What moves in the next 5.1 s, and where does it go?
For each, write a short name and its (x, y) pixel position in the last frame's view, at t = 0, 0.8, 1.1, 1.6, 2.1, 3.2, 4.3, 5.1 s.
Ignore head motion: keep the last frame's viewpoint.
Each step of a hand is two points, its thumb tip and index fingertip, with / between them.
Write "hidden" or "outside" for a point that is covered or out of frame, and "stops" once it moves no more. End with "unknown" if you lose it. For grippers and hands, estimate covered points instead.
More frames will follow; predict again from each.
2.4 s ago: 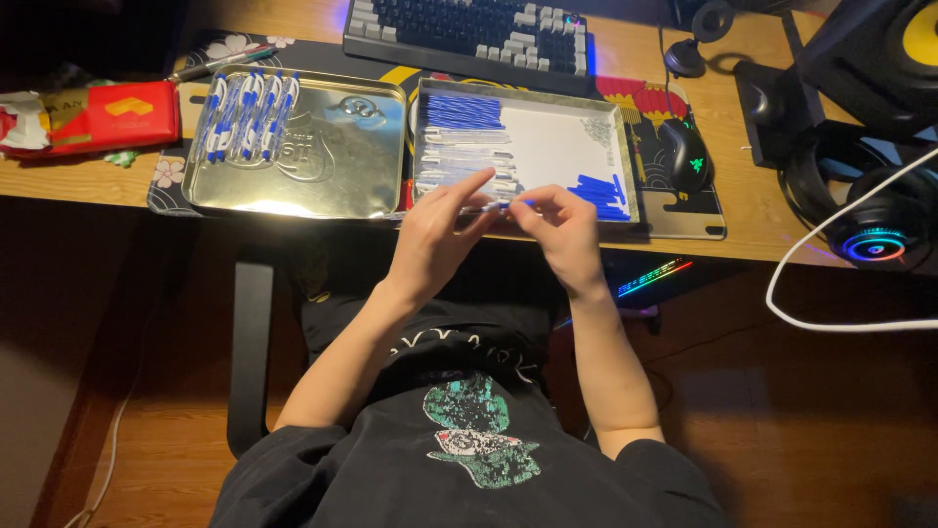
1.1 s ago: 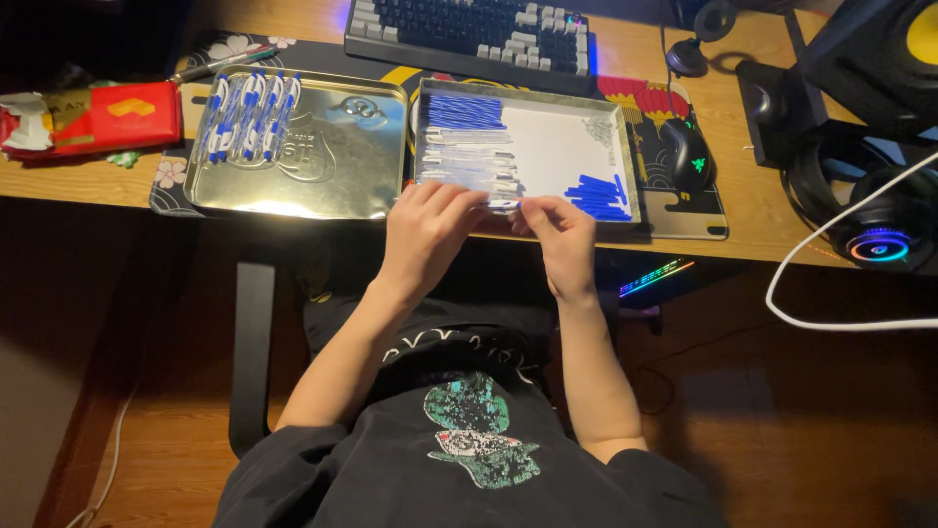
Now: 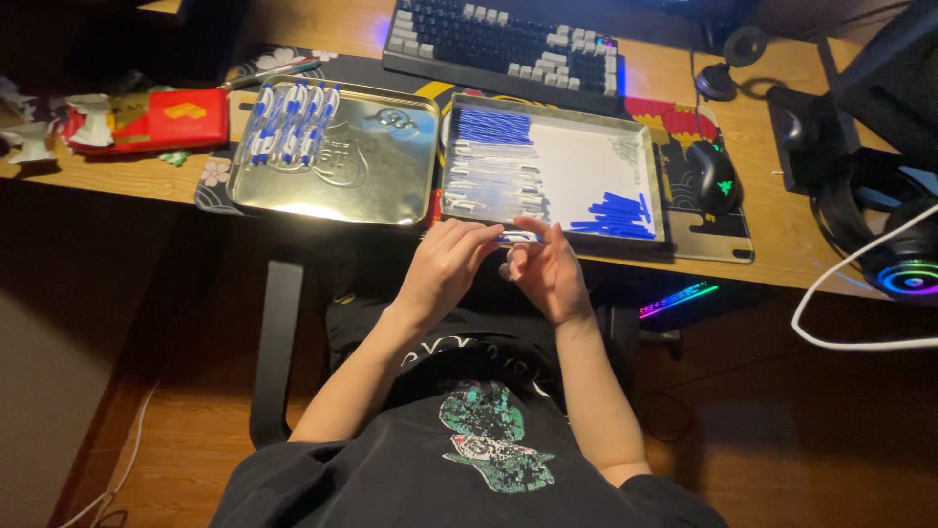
blue and white retractable pen: (498, 238) (487, 224) (471, 215) (462, 230) (450, 218) (370, 124) (378, 126) (378, 126)
black computer mouse: (712, 176) (712, 176) (715, 176) (708, 176) (697, 188) (711, 192) stops
left hand: (492, 241)/(502, 228) (481, 229)/(490, 216) (478, 229)/(473, 189) (475, 231)/(462, 180) (458, 217)/(424, 156) (420, 184)/(409, 186) (435, 242)/(440, 221) (438, 234)/(438, 226)
right hand: (559, 228)/(517, 218) (722, 184)/(700, 186) (701, 197)/(735, 175) (687, 184)/(722, 173) (685, 195)/(705, 174) (732, 212)/(763, 207) (737, 241)/(747, 251) (745, 238)/(791, 220)

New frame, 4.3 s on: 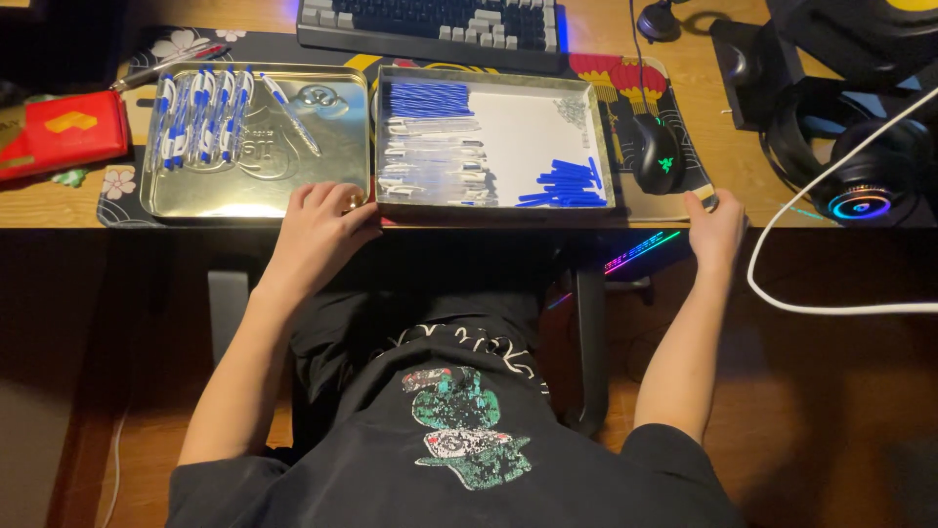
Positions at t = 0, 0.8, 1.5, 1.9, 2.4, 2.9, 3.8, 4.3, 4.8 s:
black and grey keyboard: (429, 18) (429, 18) (429, 18) (429, 18) (429, 18) (429, 18) (418, 14) (411, 9) (411, 9)
left hand: (372, 234)/(374, 212) (372, 227)/(371, 218) (351, 227)/(354, 207) (342, 222)/(350, 208) (341, 222)/(347, 213) outside/(287, 8) outside/(301, 15) (343, 47)/(338, 33) (439, 232)/(457, 221)
right hand: (687, 196)/(698, 205) (693, 195)/(736, 172) (508, 230)/(521, 208) (519, 230)/(520, 218) (515, 229)/(518, 217) (568, 30)/(567, 32) outside (552, 44)/(551, 30) (493, 166)/(492, 152)

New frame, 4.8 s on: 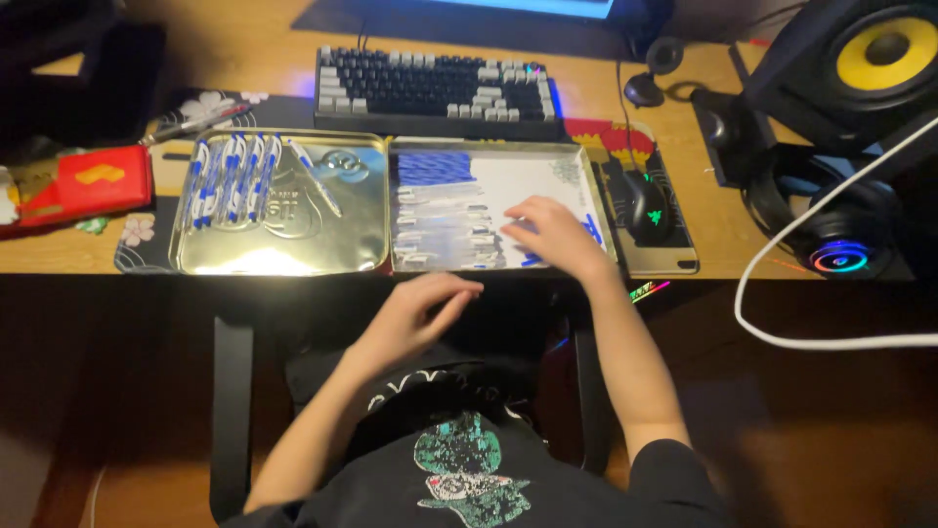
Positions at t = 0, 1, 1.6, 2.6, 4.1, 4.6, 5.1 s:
clear pen with white clip: hidden (482, 259) (444, 264) (460, 270) (437, 259) (416, 244) (418, 248)
left hand: (468, 300)/(483, 290) (457, 292)/(443, 258) (435, 279)/(447, 258) (450, 287)/(459, 269) (427, 271)/(434, 257) (416, 261)/(420, 243) (417, 261)/(421, 246)
right hand: (507, 230)/(505, 216) (507, 262)/(511, 249) (571, 186)/(569, 188) (552, 186)/(549, 186) (476, 251)/(461, 213) (490, 182)/(484, 179) (505, 222)/(511, 215)

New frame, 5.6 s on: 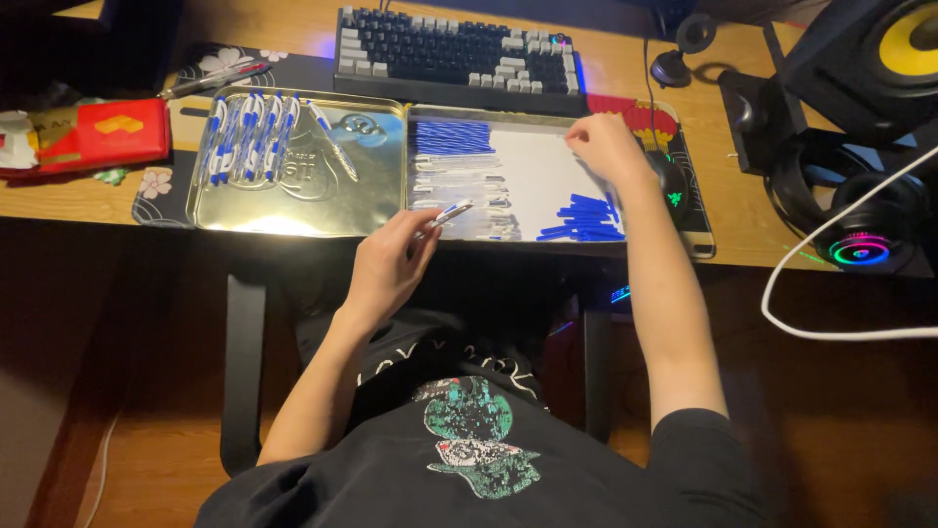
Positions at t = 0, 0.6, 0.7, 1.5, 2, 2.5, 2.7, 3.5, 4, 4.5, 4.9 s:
clear pen with white clip: (443, 219) (434, 215) (438, 215) (442, 217) (434, 216) (433, 215) (426, 211) (417, 206) (425, 207) stops
thin blue ink refill: hidden hidden hidden hidden hidden (457, 147) (464, 126) (495, 168) (473, 184) hidden hidden
left hand: (439, 231)/(447, 217) (427, 231)/(433, 210) (431, 231)/(435, 213) (438, 230)/(443, 218) (432, 229)/(436, 215) (428, 228)/(434, 213) (421, 224)/(423, 210) (417, 220)/(420, 203) (424, 219)/(429, 205) stops
right hand: (570, 142)/(565, 139) (577, 111)/(573, 127) (607, 114)/(592, 120) (526, 160)/(520, 159) (493, 155)/(493, 152) (489, 149)/(487, 146) (500, 122)/(498, 120) (530, 145)/(534, 142) (576, 177)/(574, 178) (607, 193)/(610, 196) (606, 202)/(612, 194)

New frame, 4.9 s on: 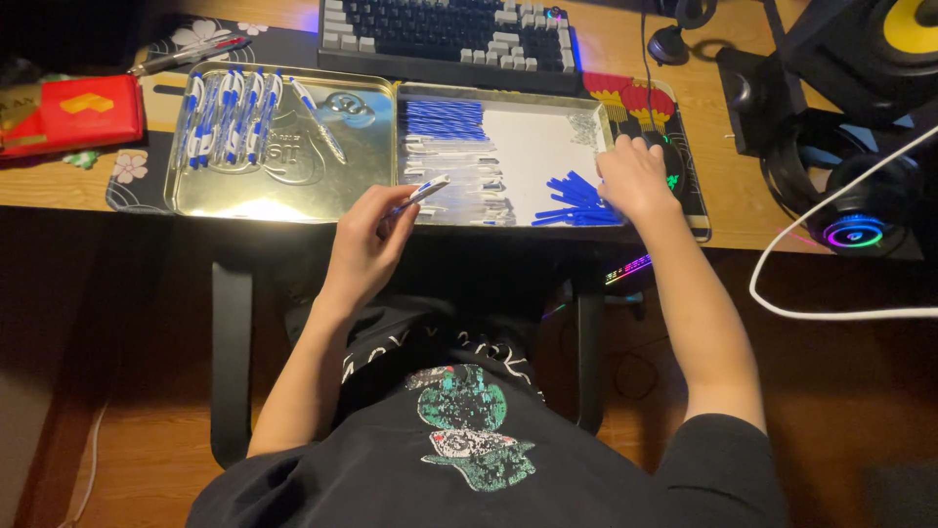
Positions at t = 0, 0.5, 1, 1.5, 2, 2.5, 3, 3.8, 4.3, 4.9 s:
clear pen with white clip: (415, 197) (422, 200) (428, 202) (446, 213) (446, 219) (446, 218) (451, 221) (476, 244) (479, 255) (337, 132)
blue pen plunger: hidden hidden (583, 150) (521, 177) (499, 197) (495, 200) (493, 212) hidden hidden hidden
left hand: (417, 210)/(422, 192) (423, 210)/(428, 195) (427, 216)/(435, 199) (441, 226)/(450, 209) (441, 229)/(450, 213) (440, 229)/(449, 213) (440, 228)/(448, 219) (467, 248)/(476, 235) (478, 254)/(481, 251) (351, 147)/(341, 140)
right hand: (600, 186)/(606, 178) (586, 173)/(590, 173) (563, 161)/(564, 147) (532, 166)/(538, 154) (515, 188)/(522, 176) (500, 199)/(508, 183) (550, 203)/(542, 157) (520, 270)/(513, 178) (486, 265)/(496, 191) (557, 233)/(565, 189)

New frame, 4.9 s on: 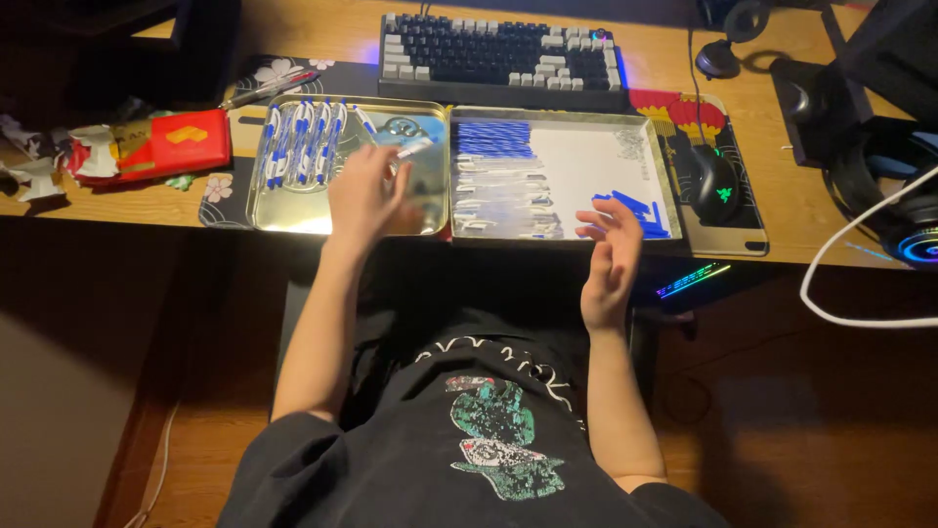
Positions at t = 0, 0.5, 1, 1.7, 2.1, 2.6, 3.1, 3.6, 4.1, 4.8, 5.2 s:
clear pen with white clip: (396, 154) (364, 148) (379, 132) (359, 156) (349, 148) (354, 121) (372, 130) (360, 137) (348, 143) stops
left hand: (408, 167)/(399, 161) (350, 150)/(347, 147) (374, 143)/(367, 131) (347, 167)/(348, 164) (331, 151)/(331, 153) (355, 126)/(363, 121) (371, 147)/(371, 150) (345, 134)/(349, 135) (475, 175)/(470, 174) (469, 158)/(468, 157) (478, 151)/(480, 151)
right hand: (606, 244)/(613, 202) (599, 236)/(614, 203) (601, 235)/(616, 207) (602, 234)/(618, 207) (597, 232)/(614, 207) (601, 233)/(611, 206) (603, 233)/(614, 205) (621, 230)/(633, 204) (589, 176)/(588, 179) (621, 155)/(621, 158) (606, 169)/(604, 175)

